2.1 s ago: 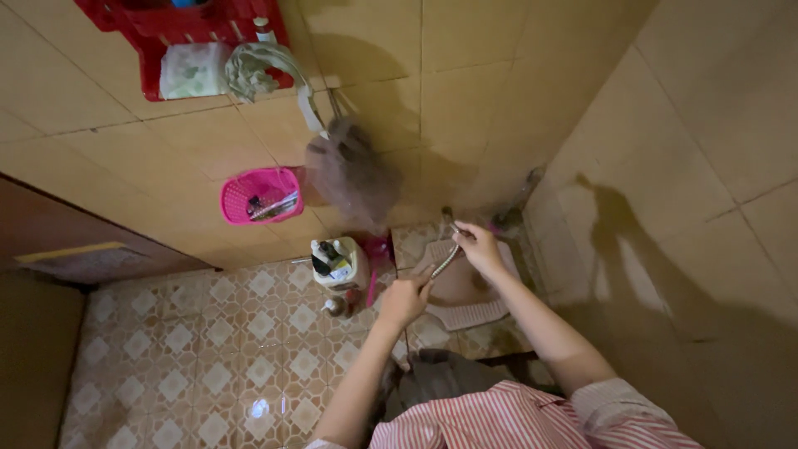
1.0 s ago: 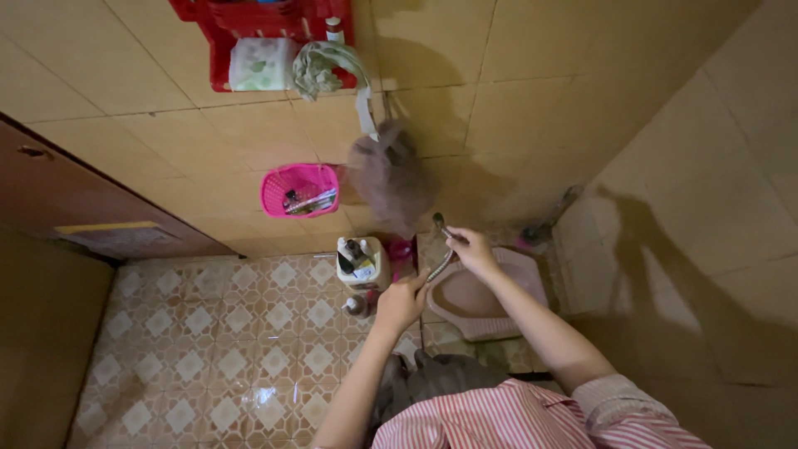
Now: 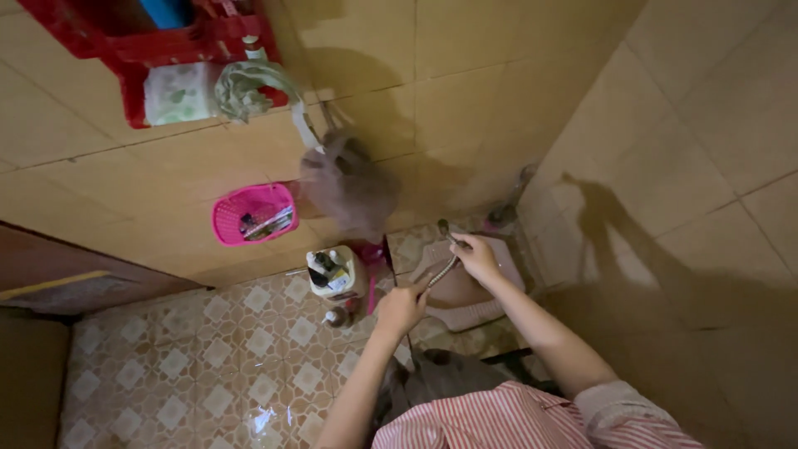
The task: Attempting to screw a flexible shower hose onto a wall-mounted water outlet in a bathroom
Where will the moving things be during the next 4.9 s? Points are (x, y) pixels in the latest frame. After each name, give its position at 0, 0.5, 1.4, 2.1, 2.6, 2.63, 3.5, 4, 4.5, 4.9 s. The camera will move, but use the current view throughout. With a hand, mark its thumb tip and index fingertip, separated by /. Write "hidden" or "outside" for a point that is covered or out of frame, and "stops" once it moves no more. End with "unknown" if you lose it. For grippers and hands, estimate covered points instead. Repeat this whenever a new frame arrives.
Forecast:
flexible metal shower hose with dark nozzle: (446, 267) (465, 269) (480, 289) (471, 298) (482, 308) (484, 309) (478, 321) (486, 337) (498, 335) (505, 341)
left hand: (427, 294)/(431, 281) (449, 294)/(445, 295) (463, 313)/(463, 307) (453, 324)/(454, 319) (464, 338)/(467, 325) (465, 340)/(468, 325) (452, 346)/(458, 334) (460, 362)/(463, 353) (470, 360)/(471, 356) (478, 368)/(482, 362)
right hand: (449, 245)/(452, 232) (470, 248)/(473, 236) (483, 265)/(487, 254) (474, 276)/(478, 263) (478, 286)/(480, 272) (480, 286)/(482, 272) (479, 299)/(484, 286) (492, 314)/(499, 301) (501, 311)/(507, 298) (509, 316)/(515, 304)

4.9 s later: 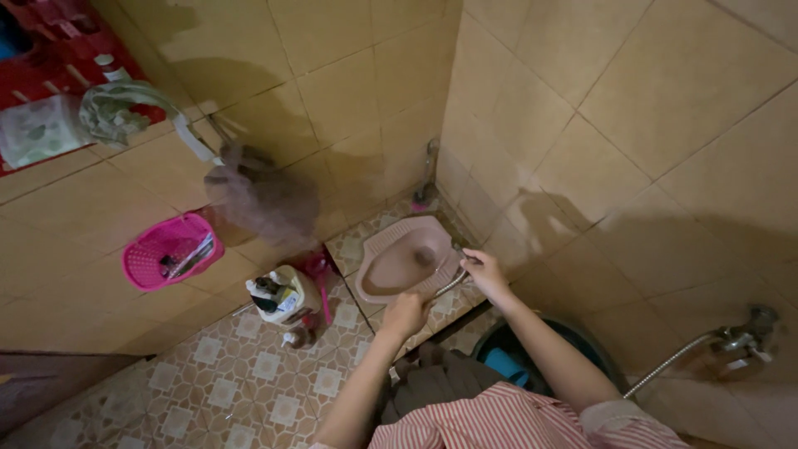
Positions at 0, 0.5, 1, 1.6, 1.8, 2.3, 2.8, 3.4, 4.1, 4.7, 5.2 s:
flexible metal shower hose with dark nozzle: (456, 281) (467, 284) (451, 283) (421, 281) (408, 280) (385, 279) (371, 277) (346, 300) (304, 332) (265, 377) (239, 412)
left hand: (433, 304)/(437, 300) (442, 306)/(442, 306) (427, 307)/(427, 306) (400, 307)/(402, 301) (388, 308)/(390, 300) (369, 310)/(369, 301) (361, 310)/(359, 301) (341, 338)/(340, 330) (293, 377)/(290, 359) (256, 423)/(257, 411) outside/(228, 446)
right hand: (459, 261)/(463, 250) (469, 265)/(474, 255) (453, 263)/(458, 253) (425, 261)/(426, 250) (411, 258)/(412, 247) (385, 256)/(384, 244) (367, 257)/(363, 246) (338, 277)/(331, 267) (296, 306)/(287, 295) (254, 353)/(243, 342) (228, 391)/(216, 381)

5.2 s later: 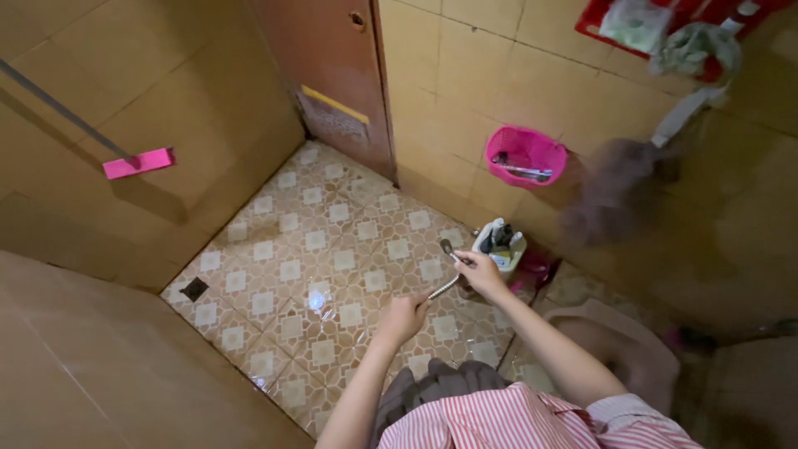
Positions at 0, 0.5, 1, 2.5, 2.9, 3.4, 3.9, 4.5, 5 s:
flexible metal shower hose with dark nozzle: (450, 283) (421, 281) (413, 272) (471, 194) (484, 182) (493, 174) (478, 158) (452, 143) (431, 139)
left hand: (428, 304)/(434, 292) (399, 307)/(404, 294) (392, 298)/(398, 286) (460, 205)/(461, 198) (475, 190)/(474, 190) (484, 185)/(486, 181) (468, 168)/(469, 168) (437, 156)/(440, 154) (418, 154)/(419, 151)
right hand: (451, 264)/(450, 250) (424, 260)/(425, 248) (411, 255)/(410, 241) (474, 177)/(474, 167) (484, 167)/(484, 157) (496, 158)/(495, 147) (482, 142)/(483, 132) (454, 128)/(456, 120) (434, 122)/(436, 114)

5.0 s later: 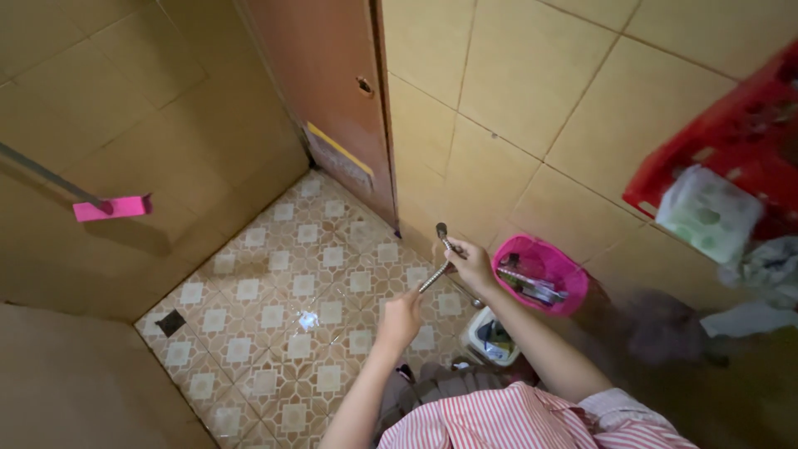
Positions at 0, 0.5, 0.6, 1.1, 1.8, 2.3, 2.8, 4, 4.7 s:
flexible metal shower hose with dark nozzle: (439, 272) (410, 272) (406, 275) (390, 280) (365, 288) (346, 295) (336, 306) (359, 314) (407, 317)
left hand: (420, 296)/(422, 288) (394, 299)/(395, 284) (391, 302)/(392, 286) (375, 308)/(376, 293) (353, 317)/(353, 302) (330, 324)/(332, 308) (322, 337)/(323, 322) (338, 345)/(339, 328) (390, 344)/(391, 331)
right hand: (445, 249)/(448, 236) (412, 250)/(414, 236) (409, 250)/(411, 236) (388, 257)/(387, 243) (363, 267)/(359, 250) (343, 274)/(339, 258) (332, 286)/(327, 270) (364, 291)/(362, 275) (406, 294)/(406, 277)

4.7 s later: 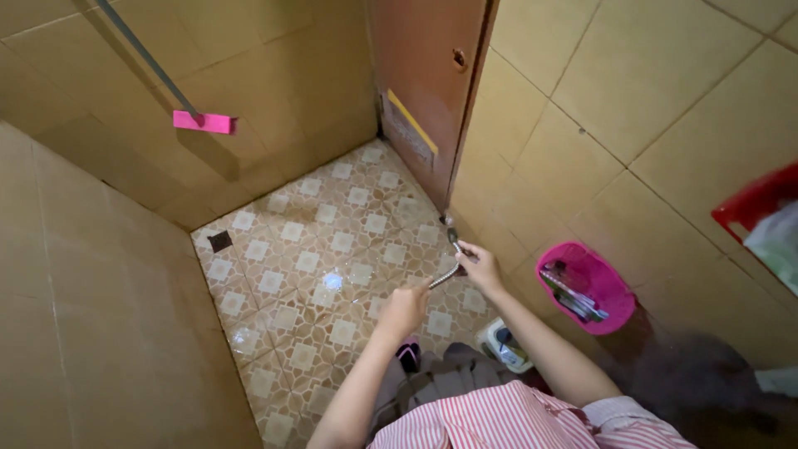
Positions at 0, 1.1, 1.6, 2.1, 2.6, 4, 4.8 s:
flexible metal shower hose with dark nozzle: (449, 274) (438, 302) (415, 304) (365, 320) (308, 333) (161, 402) (124, 420)
left hand: (429, 292)/(433, 281) (422, 331)/(424, 320) (397, 337)/(401, 321) (348, 352)/(352, 342) (286, 369)/(290, 351) outside/(139, 433) outside/(104, 441)
right hand: (452, 256)/(456, 240) (444, 278)/(444, 263) (420, 280)/(420, 265) (369, 294)/(368, 279) (312, 305)/(310, 291) (160, 366)/(154, 354) (115, 386)/(111, 376)

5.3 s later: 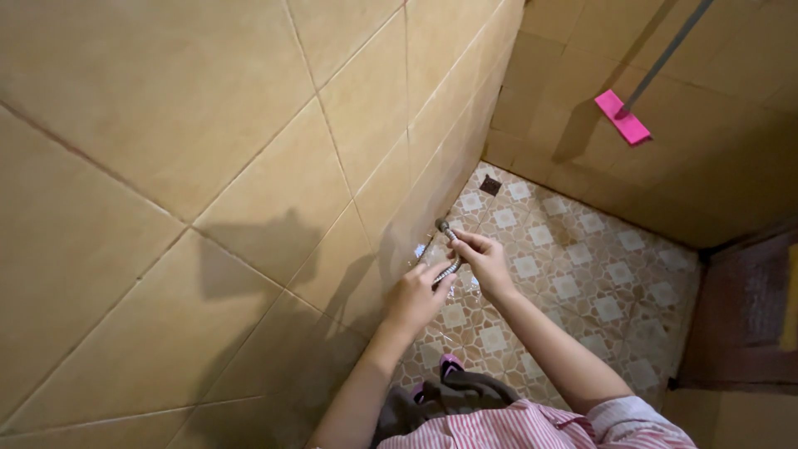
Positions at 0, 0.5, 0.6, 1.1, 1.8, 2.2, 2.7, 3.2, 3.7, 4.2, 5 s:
flexible metal shower hose with dark nozzle: (449, 268) (455, 242) (450, 237) (439, 228) (428, 223) (410, 223) (369, 225) (343, 225) (320, 226) (274, 246) (235, 248)
left hand: (453, 276)/(450, 263) (457, 256)/(453, 240) (450, 249)/(446, 234) (446, 232)/(438, 222) (432, 231)/(425, 218) (406, 227)/(402, 213) (367, 226)/(359, 215) (343, 227)/(336, 215) (323, 227)/(314, 212) (274, 243)/(266, 233) (224, 243)/(219, 235)
right hand: (454, 242)/(454, 231) (468, 234)/(462, 223) (465, 234)/(460, 222) (448, 236)/(447, 219) (438, 223)/(434, 213) (432, 224)/(425, 217) (397, 238)/(390, 230) (371, 239)/(362, 227) (347, 241)/(340, 228) (311, 254)/(301, 238) (282, 275)/(272, 268)

